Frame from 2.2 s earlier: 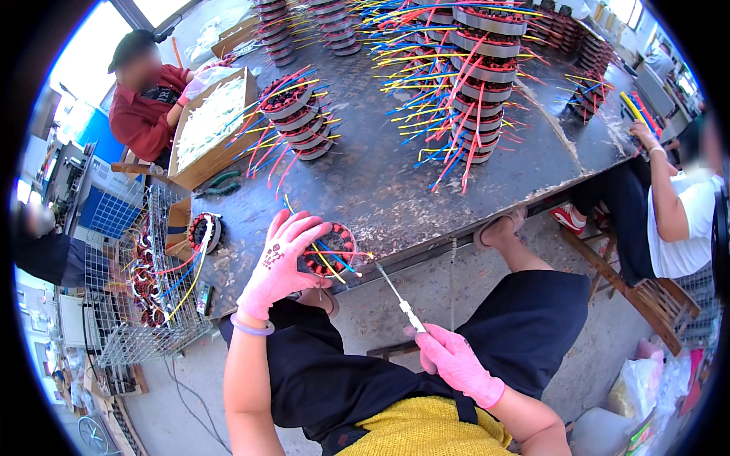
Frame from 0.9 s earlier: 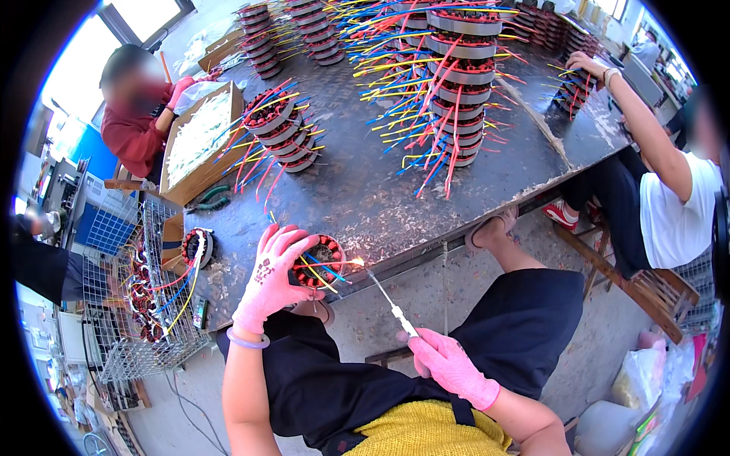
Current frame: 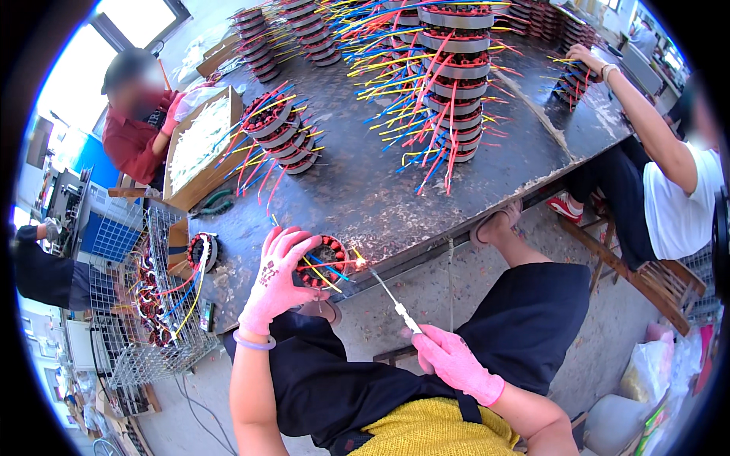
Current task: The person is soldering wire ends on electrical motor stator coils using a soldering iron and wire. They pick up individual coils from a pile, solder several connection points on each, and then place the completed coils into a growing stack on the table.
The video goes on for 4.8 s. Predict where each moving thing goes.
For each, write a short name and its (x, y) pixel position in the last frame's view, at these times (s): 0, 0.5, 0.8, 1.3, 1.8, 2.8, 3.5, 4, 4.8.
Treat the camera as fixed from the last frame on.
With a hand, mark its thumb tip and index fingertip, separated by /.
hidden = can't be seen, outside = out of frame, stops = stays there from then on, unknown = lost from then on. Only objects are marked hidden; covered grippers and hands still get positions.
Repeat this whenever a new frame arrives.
gas torch with white handle: (406, 316) (407, 315) (406, 316) (407, 316) (441, 310) (503, 281) (503, 284) (512, 287) (539, 280)
red stator coil with colored leads: (319, 262) (320, 262) (320, 262) (319, 262) (314, 262) (262, 100) (261, 103) stops
right hand: (417, 338)/(404, 337) (418, 337)/(405, 338) (417, 337)/(403, 338) (418, 337)/(404, 337) (452, 336)/(433, 332) (509, 307)/(507, 333) (509, 308)/(507, 336) (519, 311)/(510, 332) (543, 305)/(532, 326)

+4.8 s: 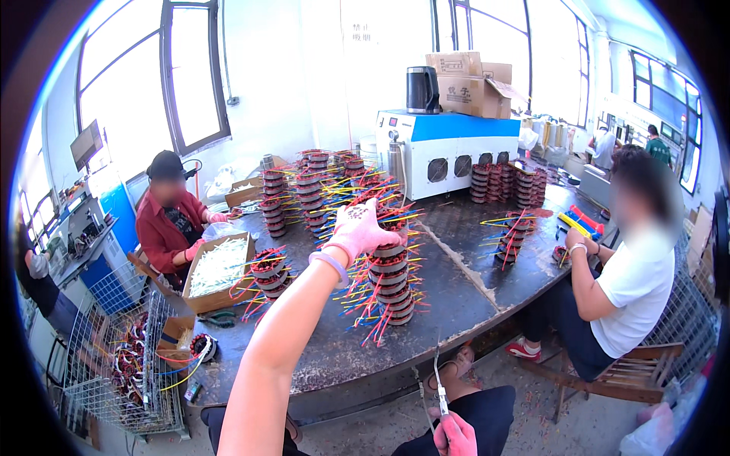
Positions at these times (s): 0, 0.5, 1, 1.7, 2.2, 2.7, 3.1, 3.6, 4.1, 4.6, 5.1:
gas torch with white handle: (443, 398) (416, 409) (360, 423) (363, 428) (353, 435) (352, 434) (352, 434) (355, 434) (360, 430) stops
red stator coil with colored leads: (384, 217) (298, 322) (292, 370) stops
left hand: (401, 240)/(371, 200) (307, 354)/(295, 294) (303, 393)/(287, 349) (312, 394)/(295, 348) (296, 393)/(290, 350) (297, 392)/(290, 350) (297, 393)/(289, 350) (299, 393)/(289, 349) (259, 349)/(240, 322) (216, 343)/(201, 310) (207, 342)/(199, 320)
right hand: (447, 415)/(440, 431) (420, 427)/(408, 424) (366, 439)/(358, 438) (367, 443)/(361, 443) (358, 448)/(351, 449) (357, 447)/(351, 449) (358, 447)/(351, 449) (361, 446)/(355, 450) (364, 443)/(356, 445) (374, 440)/(366, 442) (370, 441)/(363, 442)

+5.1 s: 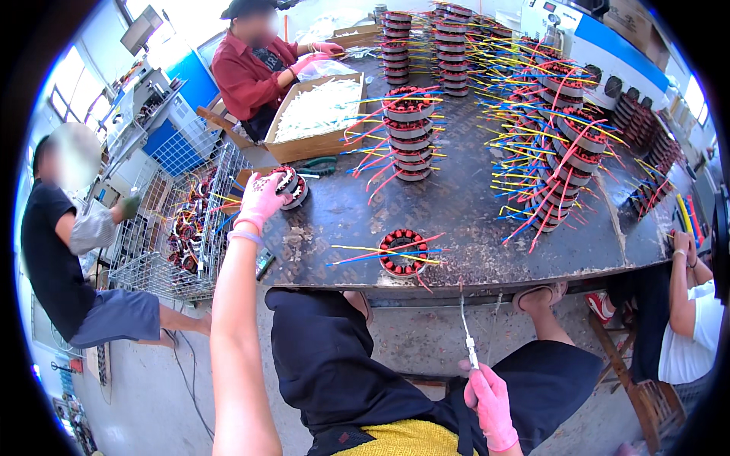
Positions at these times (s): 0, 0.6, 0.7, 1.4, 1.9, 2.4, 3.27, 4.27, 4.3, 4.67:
gas torch with white handle: (471, 350) (473, 349) (471, 348) (449, 354) stops
left hand: (290, 200)/(283, 172) (291, 197)/(288, 169) (315, 203)/(311, 168) (398, 284)/(413, 225) (397, 282)/(412, 225) (396, 283)/(410, 224) (396, 284)/(405, 224) stops
right hand: (474, 371)/(460, 367) (475, 370)/(461, 364) (472, 370)/(458, 365) (453, 375)/(440, 372) stops

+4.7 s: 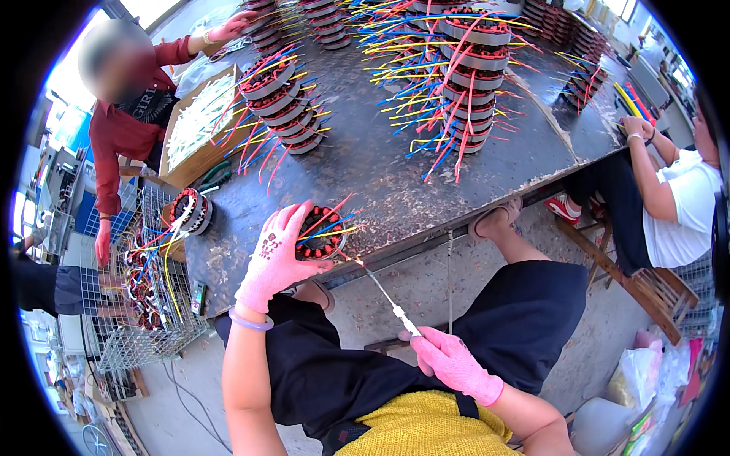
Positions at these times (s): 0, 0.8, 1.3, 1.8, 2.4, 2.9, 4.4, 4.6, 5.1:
gas torch with white handle: (404, 318) (403, 318) (405, 318) (403, 317) (404, 317) hidden (462, 290) (456, 294) (454, 295)

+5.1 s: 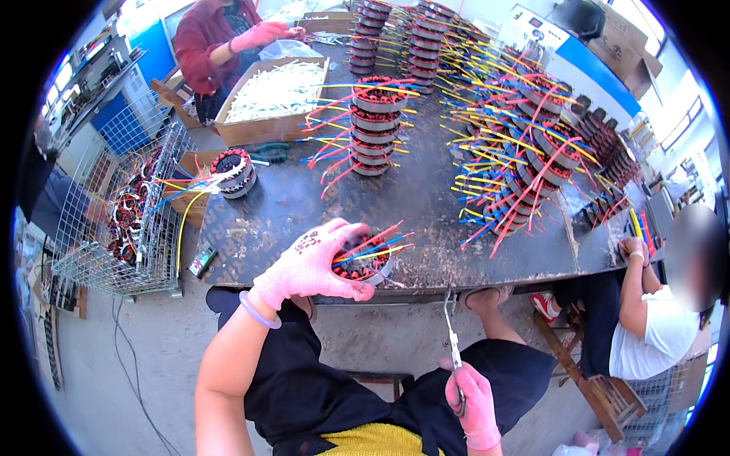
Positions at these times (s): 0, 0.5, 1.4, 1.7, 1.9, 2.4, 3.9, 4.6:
gas torch with white handle: (454, 347) (411, 351) (401, 349) stops
red stator coil with colored leads: (362, 259) (347, 261) stops
left hand: (365, 296)/(367, 231) (343, 292)/(364, 233) (338, 290)/(360, 229) stops
right hand: (460, 368)/(440, 365) (417, 374)/(401, 368) (406, 372)/(390, 367) stops

